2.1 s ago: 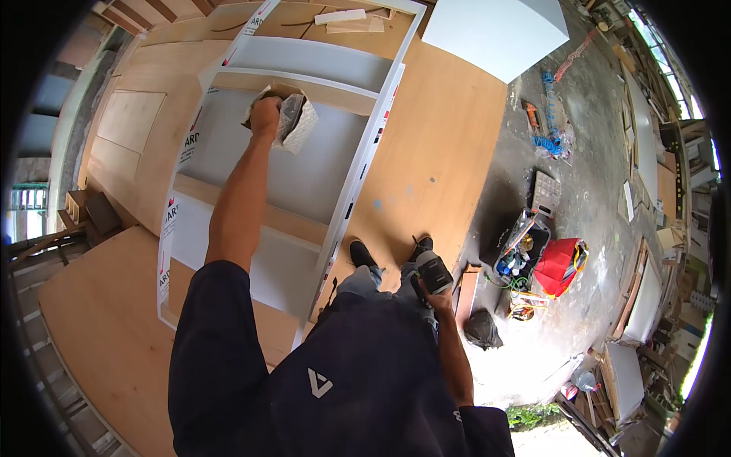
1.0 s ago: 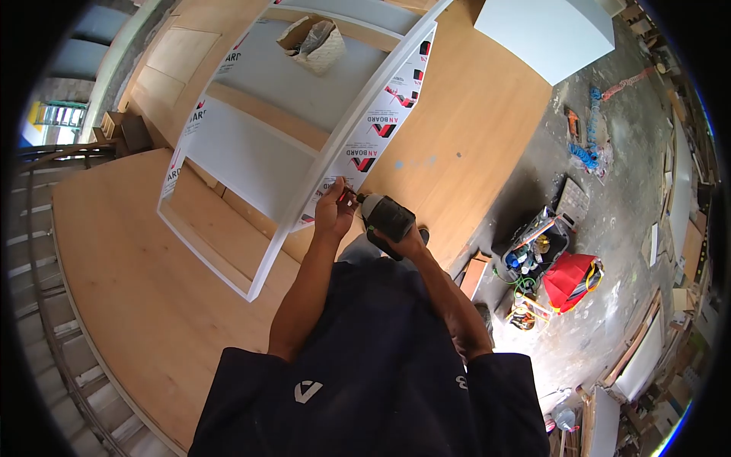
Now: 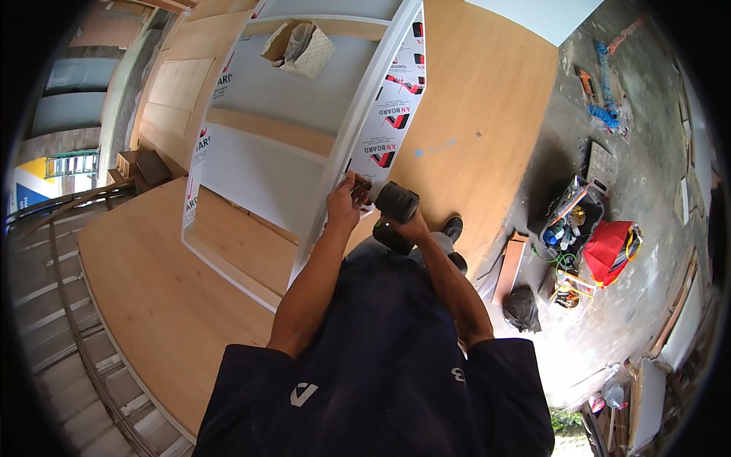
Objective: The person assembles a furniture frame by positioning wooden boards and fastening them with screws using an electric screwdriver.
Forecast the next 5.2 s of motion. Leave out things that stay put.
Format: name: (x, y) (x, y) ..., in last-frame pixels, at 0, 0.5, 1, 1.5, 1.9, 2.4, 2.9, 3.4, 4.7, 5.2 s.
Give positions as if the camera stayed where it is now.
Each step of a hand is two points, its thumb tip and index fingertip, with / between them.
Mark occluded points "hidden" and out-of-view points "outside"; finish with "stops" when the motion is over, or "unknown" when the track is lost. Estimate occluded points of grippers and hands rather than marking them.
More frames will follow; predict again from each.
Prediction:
black cordless screwdriver: (395, 208) (391, 201) (392, 201) (392, 201) (392, 205) (393, 203) (392, 200) (393, 196) (384, 198) (380, 195)
left hand: (349, 172)/(356, 177) (350, 168)/(356, 170) (350, 169)/(356, 172) (345, 175)/(348, 170) (341, 176)/(348, 173) (340, 173)/(352, 166) (334, 179)/(329, 134) stops
right hand: (383, 219)/(385, 198) (378, 210)/(380, 192) (379, 210)/(379, 193) (378, 213)/(378, 198) (378, 218)/(378, 204) (379, 215)/(378, 204) (380, 212)/(379, 202) (382, 211)/(381, 200) (374, 212)/(371, 200) (371, 208)/(365, 193)

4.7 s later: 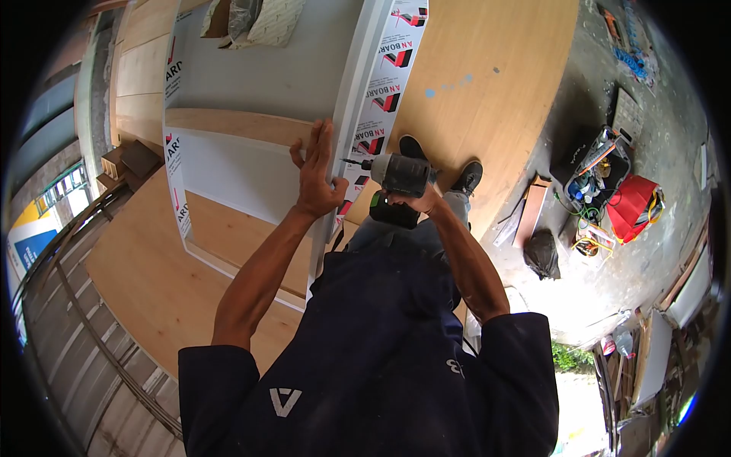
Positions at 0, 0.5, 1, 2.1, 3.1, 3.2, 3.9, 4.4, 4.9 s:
black cordless screwdriver: (401, 183) (395, 181) (393, 184) (555, 206) (598, 128) (602, 138) (637, 171) (632, 195) (633, 181)
white furniture frame with wooden crossbars: (257, 61) (257, 61) (257, 61) (224, 55) (227, 52) (230, 41) (260, 18) (233, 27) (233, 27)
left hand: (335, 177)/(327, 126) (335, 178)/(327, 126) (336, 178)/(325, 127) (316, 131)/(292, 84) (403, 286)/(365, 253) (405, 285)/(370, 247) (599, 124)/(558, 105) (556, 36)/(504, 32) (207, 20)/(208, 24)
right hand: (390, 201)/(386, 188) (386, 197)/(377, 180) (385, 193)/(376, 175) (541, 208)/(549, 203) (590, 145)/(592, 135) (593, 152)/(595, 131) (623, 171)/(630, 168) (620, 186)/(622, 191) (616, 180)/(624, 173)

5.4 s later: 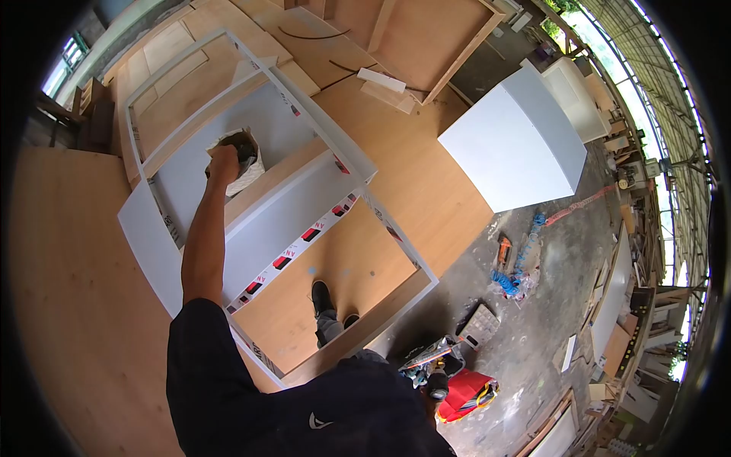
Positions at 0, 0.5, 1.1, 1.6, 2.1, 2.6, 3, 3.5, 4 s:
black cordless screwdriver: (435, 387) (435, 378) (459, 367) (426, 357) (416, 356) (387, 330) (339, 254) (326, 235) (325, 234)
small dark screw: hidden hidden (207, 157) (387, 322) (385, 342) (338, 296) (317, 198) (310, 188) (310, 186)
left hand: (233, 159)/(233, 156) (236, 159)/(232, 152) (208, 155)/(202, 155) (379, 325)/(374, 316) (380, 339)/(379, 331) (334, 297)/(333, 287) (318, 196)/(321, 200) (310, 187)/(312, 191) (309, 185)/(310, 190)
right hand: (423, 385)/(434, 379) (423, 382)/(434, 376) (446, 366)/(454, 364) (419, 369)/(421, 349) (409, 369)/(408, 357) (370, 344)/(373, 325) (328, 252)/(327, 242) (319, 227)/(314, 222) (319, 226)/(314, 220)

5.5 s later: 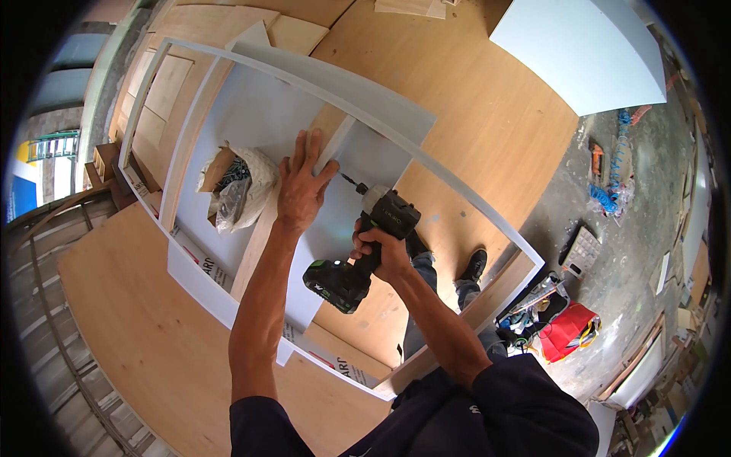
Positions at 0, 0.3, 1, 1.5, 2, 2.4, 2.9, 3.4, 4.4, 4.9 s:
black cordless screwdriver: (373, 235) (373, 235) (370, 229) (368, 223) (365, 219) (363, 220) (458, 299) (488, 349) (390, 382) (333, 359)
small dark screw: hidden hidden hidden hidden hidden hidden hidden hidden (340, 332) (290, 303)
left hand: (325, 177)/(332, 167) (326, 178)/(338, 151) (311, 182)/(298, 137) (310, 181)/(304, 137) (308, 175)/(304, 135) (308, 173)/(303, 134) (213, 163)/(215, 161) (235, 164)/(229, 163) (334, 337)/(335, 331) (285, 305)/(288, 299)
right hand: (363, 236)/(362, 229) (363, 235)/(361, 228) (361, 230)/(358, 223) (357, 225)/(355, 219) (352, 217)/(351, 212) (351, 215)/(347, 209) (453, 299)/(436, 279) (488, 348)/(478, 330) (380, 377)/(368, 373) (322, 355)/(315, 349)

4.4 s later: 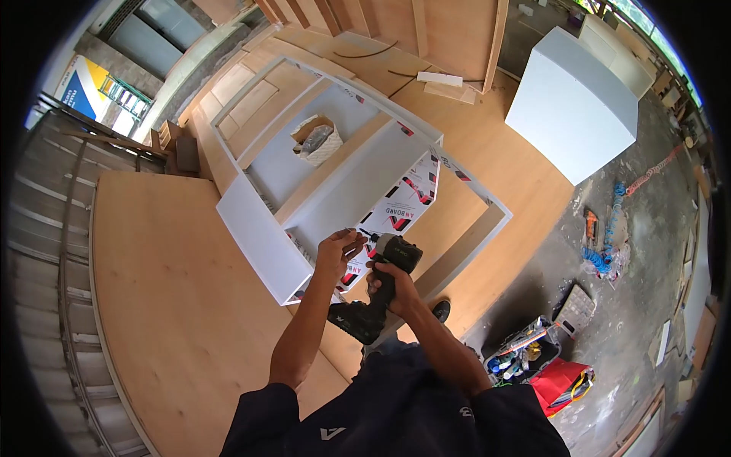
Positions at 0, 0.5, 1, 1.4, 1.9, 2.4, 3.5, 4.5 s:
black cordless screwdriver: (385, 278) (341, 265) (332, 255) (334, 246) (332, 245) (332, 245) (330, 244) (328, 238)
small dark screw: (358, 231) (322, 224) (322, 217) (326, 208) (324, 206) (323, 204) stops
left hand: (352, 232)/(353, 231) (318, 223)/(320, 223) (321, 214)/(324, 216) (326, 207)/(330, 210) (324, 205)/(328, 209) (318, 204)/(322, 199) (320, 203)/(324, 199) (307, 189)/(308, 187)
right hand: (379, 264)/(369, 265) (335, 256)/(329, 255) (327, 246)/(322, 245) (332, 235)/(327, 234) (331, 234)/(325, 233) (329, 236)/(326, 235) (327, 237)/(325, 235) (323, 234)/(323, 233)

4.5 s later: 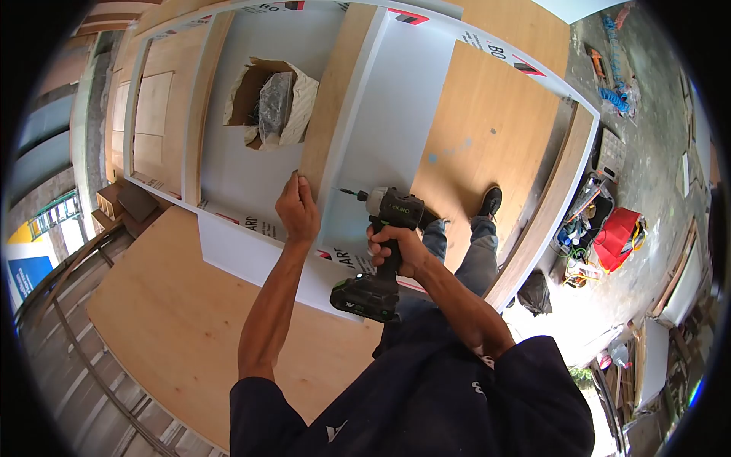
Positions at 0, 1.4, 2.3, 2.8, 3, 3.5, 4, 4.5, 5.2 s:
black cordless screwdriver: (387, 240) (383, 229) (538, 296) (555, 344) (563, 350) (565, 348) (579, 329) (616, 307) (571, 323)
small dark screw: hidden hidden hidden hidden hidden hidden (205, 150) (477, 316) (539, 303)
left hand: (304, 180)/(300, 174) (305, 176)/(306, 177) (236, 118)/(233, 116) (247, 84)/(252, 87) (249, 88)/(249, 83) (235, 97)/(233, 94) (202, 148)/(210, 133) (473, 318)/(478, 316) (535, 300)/(539, 299)
right hand: (377, 238)/(375, 236) (374, 231)/(366, 227) (533, 298)/(522, 277) (559, 343)/(559, 320) (569, 348)/(570, 326) (573, 345)/(572, 326) (584, 327)/(583, 309) (614, 311)/(610, 295) (569, 333)/(568, 321)

